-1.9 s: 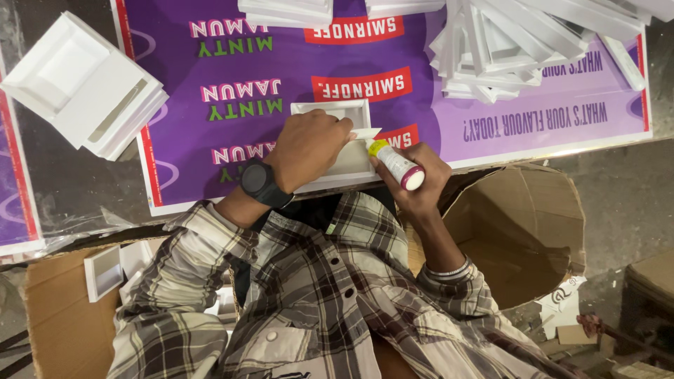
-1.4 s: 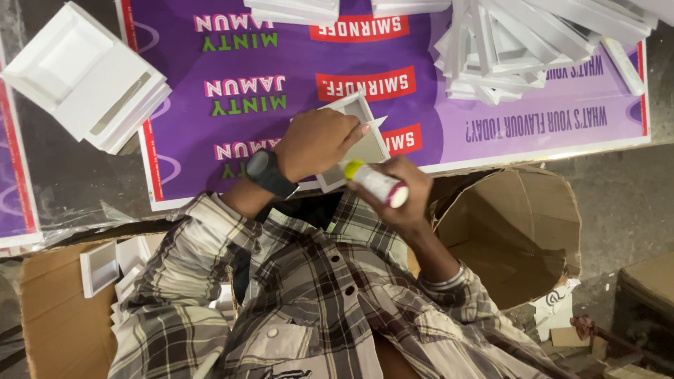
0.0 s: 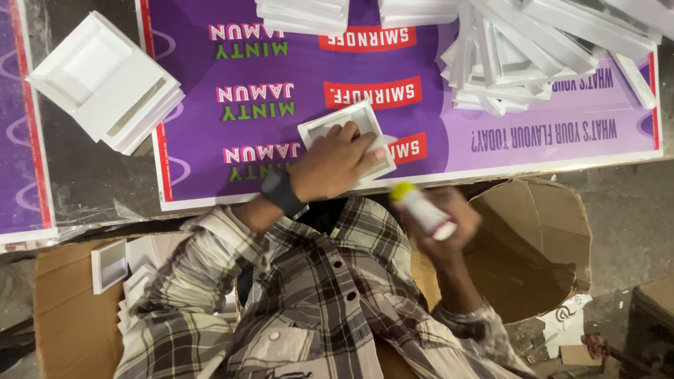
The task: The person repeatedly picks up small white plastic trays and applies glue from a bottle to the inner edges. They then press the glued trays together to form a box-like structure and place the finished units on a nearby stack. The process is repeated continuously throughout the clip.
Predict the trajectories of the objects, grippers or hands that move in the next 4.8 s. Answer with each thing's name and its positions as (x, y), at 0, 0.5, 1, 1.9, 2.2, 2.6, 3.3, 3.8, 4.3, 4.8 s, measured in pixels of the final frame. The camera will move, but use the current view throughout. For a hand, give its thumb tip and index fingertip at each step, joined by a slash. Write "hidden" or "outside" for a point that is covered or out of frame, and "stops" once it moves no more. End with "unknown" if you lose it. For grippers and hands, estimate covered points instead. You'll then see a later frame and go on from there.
glue bottle with yellow cap: (423, 211) (455, 215) (433, 209) (453, 214) (446, 215) (449, 218) (478, 216) (475, 210) (430, 190) (416, 202)
small white tray: (347, 147) (294, 139) (92, 82) (99, 85) stops
small white tray: hidden hidden outside (323, 88) (312, 124) (312, 120) (343, 127) (370, 133) stops
small white tray: hidden hidden hidden hidden (280, 133) (299, 139) (326, 117) stops
left hand: (378, 155)/(370, 143) (334, 180)/(331, 131) (159, 119)/(125, 61) (311, 153)/(331, 137) (306, 182)/(322, 163) (340, 163)/(336, 141) (359, 176)/(361, 165) (384, 180)/(390, 166) (384, 167)/(385, 165) (383, 166)/(386, 164)
right hand: (400, 204)/(421, 195) (426, 203)/(455, 200) (404, 200)/(435, 195) (425, 206)/(454, 196) (419, 206)/(446, 197) (421, 210)/(448, 199) (449, 204)/(478, 200) (447, 200)/(475, 195) (409, 182)/(427, 187) (395, 199)/(414, 200)

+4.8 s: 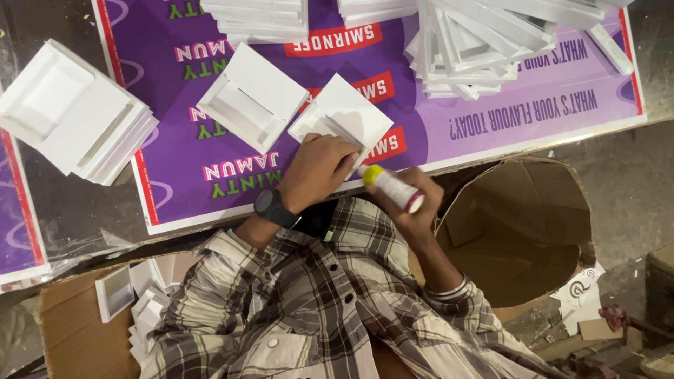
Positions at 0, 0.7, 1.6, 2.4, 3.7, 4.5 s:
glue bottle with yellow cap: (393, 188) (427, 170) (420, 169) (425, 188) (444, 196) (414, 171)
small white tray: (340, 124) (347, 127) (346, 128) (345, 132) (349, 134) (352, 150)
left hand: (355, 156)/(359, 154) (384, 139)/(378, 143) (381, 141)/(376, 142) (377, 151)/(373, 156) (338, 189)/(367, 146) (382, 146)/(363, 149)
right hand: (371, 188)/(390, 186) (405, 162)/(426, 161) (398, 164)/(415, 168) (402, 182)/(427, 176) (421, 187)/(444, 183) (396, 165)/(416, 165)

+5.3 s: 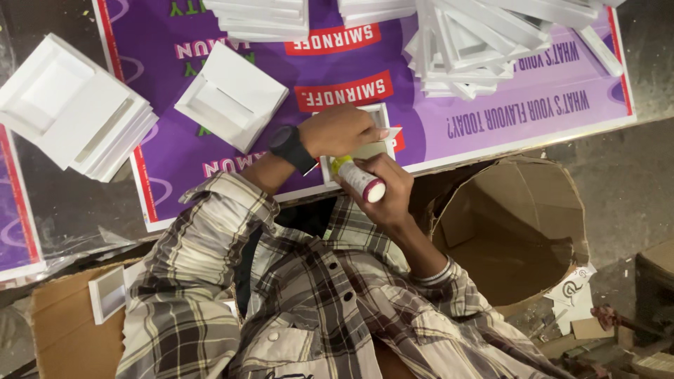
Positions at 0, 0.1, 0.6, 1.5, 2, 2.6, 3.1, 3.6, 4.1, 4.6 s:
glue bottle with yellow cap: (358, 179) (354, 174) (356, 201) (428, 196) (463, 191) (425, 177) (445, 187) (443, 191) (381, 157) (364, 176)
small white tray: (354, 143) (352, 143) (350, 141) (353, 144) (313, 134) (35, 94) (58, 102) stops
small white tray: (232, 97) (232, 97) (232, 97) (232, 97) (232, 97) (232, 97) (232, 97) (298, 106) (318, 115) (317, 115)
left hand: (387, 132)/(356, 140) (386, 132)/(354, 143) (384, 131)/(350, 142) (383, 152)/(369, 148) (352, 179)/(342, 124) (123, 102)/(64, 55) (161, 118)/(85, 57) (331, 133)/(326, 117) (337, 142)/(337, 131) (336, 140)/(336, 127)
right hand: (339, 180)/(357, 169) (334, 173)/(353, 162) (335, 200)/(353, 189) (405, 187)/(426, 185) (433, 180)/(465, 178) (398, 169)/(423, 162) (416, 177)/(443, 172) (415, 182)/(439, 171) (361, 157)/(379, 155) (346, 174)/(364, 172)

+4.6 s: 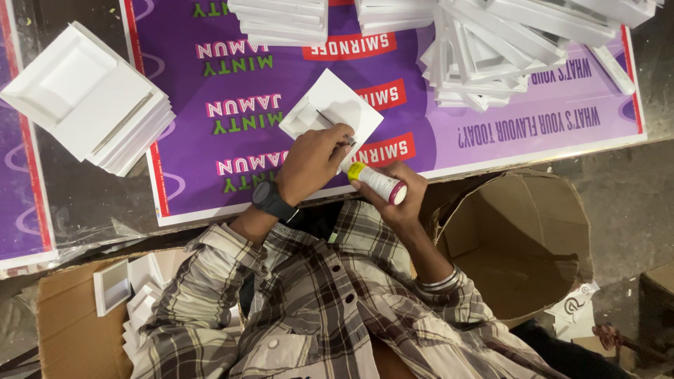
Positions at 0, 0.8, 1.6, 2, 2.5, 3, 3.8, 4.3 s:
glue bottle with yellow cap: (377, 183) (415, 171) (404, 176) (389, 193) (424, 194) (403, 186) (407, 203) (418, 194)
small white tray: (331, 121) (339, 131) (339, 131) (339, 132) (324, 145) (328, 145) (328, 147) (344, 158)
left hand: (350, 147)/(351, 134) (366, 150)/(363, 151) (364, 147)/(360, 150) (365, 152)/(360, 152) (361, 167)/(358, 166) (363, 158)/(365, 162) (344, 176)/(352, 151) (365, 154)/(356, 152)
right hand: (358, 181)/(376, 180) (397, 164)/(418, 169) (383, 173)/(400, 175) (371, 192)/(391, 191) (402, 189)/(425, 184) (381, 181)/(402, 184) (383, 201)/(403, 188) (394, 192)/(419, 185)

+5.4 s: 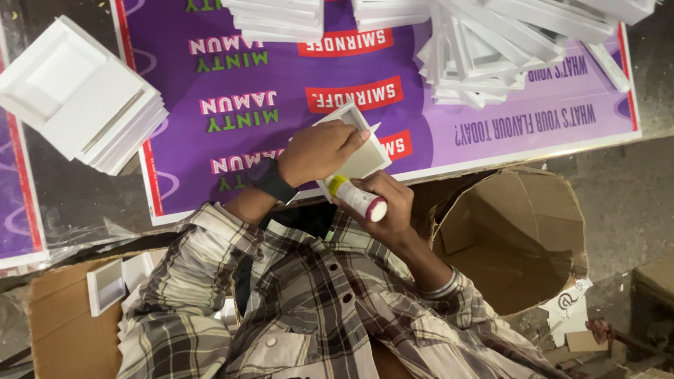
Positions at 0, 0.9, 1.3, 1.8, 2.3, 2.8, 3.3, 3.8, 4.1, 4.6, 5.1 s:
glue bottle with yellow cap: (358, 198) (414, 184) (373, 187) (467, 201) (444, 192) (436, 186) (444, 186) (463, 171) (421, 158) (379, 146) (378, 153)
small white tray: (340, 153) (339, 154) (339, 155) (338, 154) outside (61, 92) (52, 92) stops
small white tray: hidden hidden hidden hidden outside outside outside (308, 97) (306, 134) stops
left hand: (364, 132)/(347, 146) (363, 135)/(343, 149) (364, 136)/(343, 152) (378, 179)/(360, 135) (109, 80)/(41, 4) (141, 119)/(102, 61) (268, 56)/outside (307, 149)/(328, 134) (333, 186)/(319, 162) (328, 159)/(323, 161) (329, 158)/(327, 157)
right hand: (334, 199)/(354, 187) (391, 179)/(412, 182) (356, 180)/(372, 181) (443, 188)/(468, 185) (415, 182)/(442, 174) (408, 178)/(436, 172) (418, 180)/(446, 172) (466, 160)/(457, 160) (407, 152)/(405, 156) (362, 139)/(365, 139) (362, 147)/(364, 145)

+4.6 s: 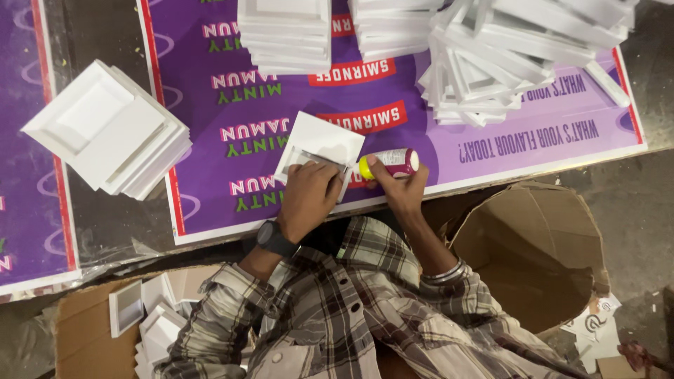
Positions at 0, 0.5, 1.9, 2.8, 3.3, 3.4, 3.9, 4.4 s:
glue bottle with yellow cap: (389, 164) (388, 171) (401, 166) (436, 177) (420, 180) (417, 180) (398, 187) (414, 181)
small white tray: (319, 157) (320, 156) (321, 161) (322, 160) (334, 152) stops
left hand: (341, 178)/(336, 180) (342, 177)/(339, 176) (353, 165)/(355, 162) (338, 191)/(338, 177) (368, 169)/(366, 173) stops
right hand: (372, 158)/(375, 159) (372, 166)/(374, 164) (384, 161)/(388, 159) (426, 169)/(440, 163) (404, 175)/(409, 172) (401, 172)/(406, 170) (382, 181)/(387, 178) (397, 173)/(402, 173)

